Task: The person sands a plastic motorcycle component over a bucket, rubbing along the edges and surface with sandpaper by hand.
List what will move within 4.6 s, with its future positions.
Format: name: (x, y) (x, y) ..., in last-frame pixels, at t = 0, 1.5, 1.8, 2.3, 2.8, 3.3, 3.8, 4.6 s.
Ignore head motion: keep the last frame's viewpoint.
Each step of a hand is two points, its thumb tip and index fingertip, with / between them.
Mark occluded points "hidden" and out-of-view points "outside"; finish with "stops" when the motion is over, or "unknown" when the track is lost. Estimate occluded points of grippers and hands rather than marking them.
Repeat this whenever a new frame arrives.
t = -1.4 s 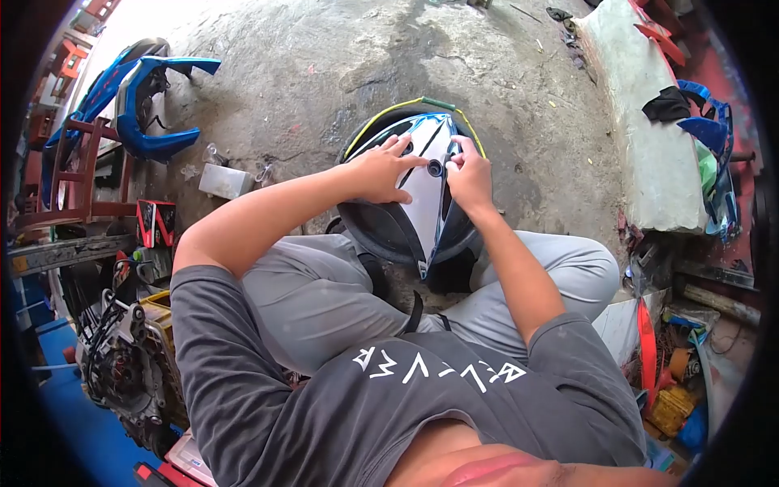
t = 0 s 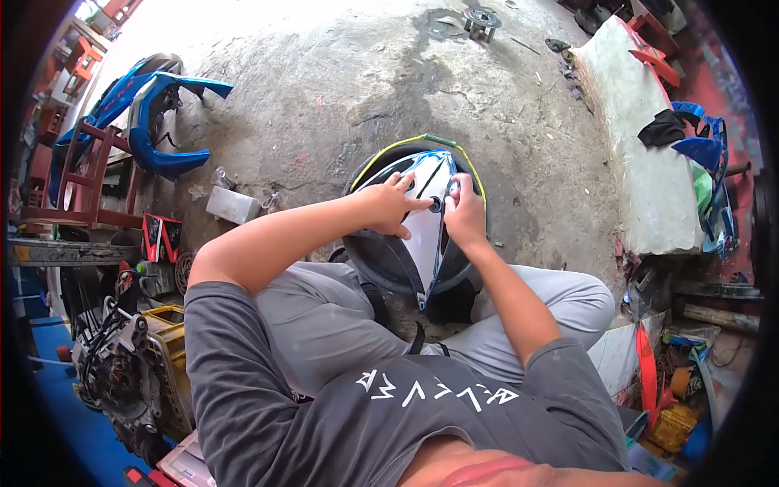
left hand: (404, 240)/(433, 203) (406, 239)/(439, 171) (407, 234)/(438, 166) (406, 235)/(433, 160) (408, 234)/(433, 160) unknown
right hand: (451, 194)/(455, 175) (449, 189)/(453, 186) (448, 204)/(451, 202) (448, 204)/(451, 203) (449, 201)/(448, 197) (448, 199)/(447, 197) (448, 195)/(447, 194) (449, 185)/(447, 183)

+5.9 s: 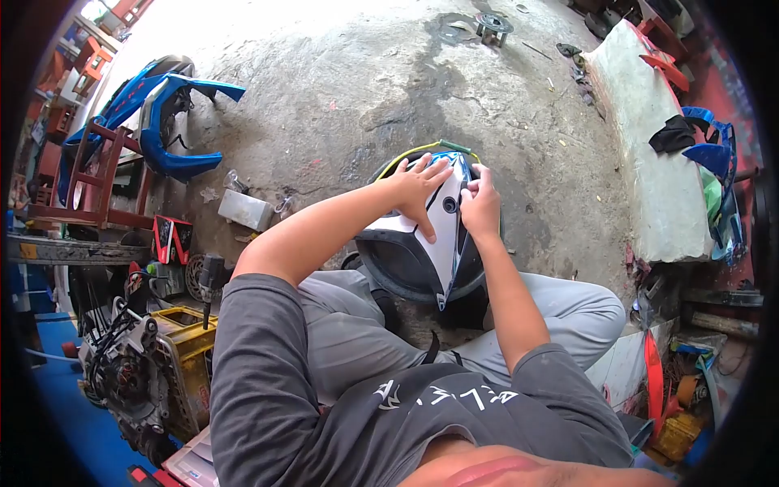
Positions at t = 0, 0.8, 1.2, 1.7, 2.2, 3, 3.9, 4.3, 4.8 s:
small piece of sandpaper: (472, 186) (474, 210) (474, 213) (473, 210) (473, 211) (474, 207) stops
right hand: (465, 191)/(473, 169) (460, 208)/(474, 197) (461, 211)/(476, 194) (462, 207)/(474, 194) (461, 206)/(475, 196) (461, 201)/(476, 200) (464, 199)/(479, 183) (464, 195)/(482, 180) (463, 197)/(477, 190)

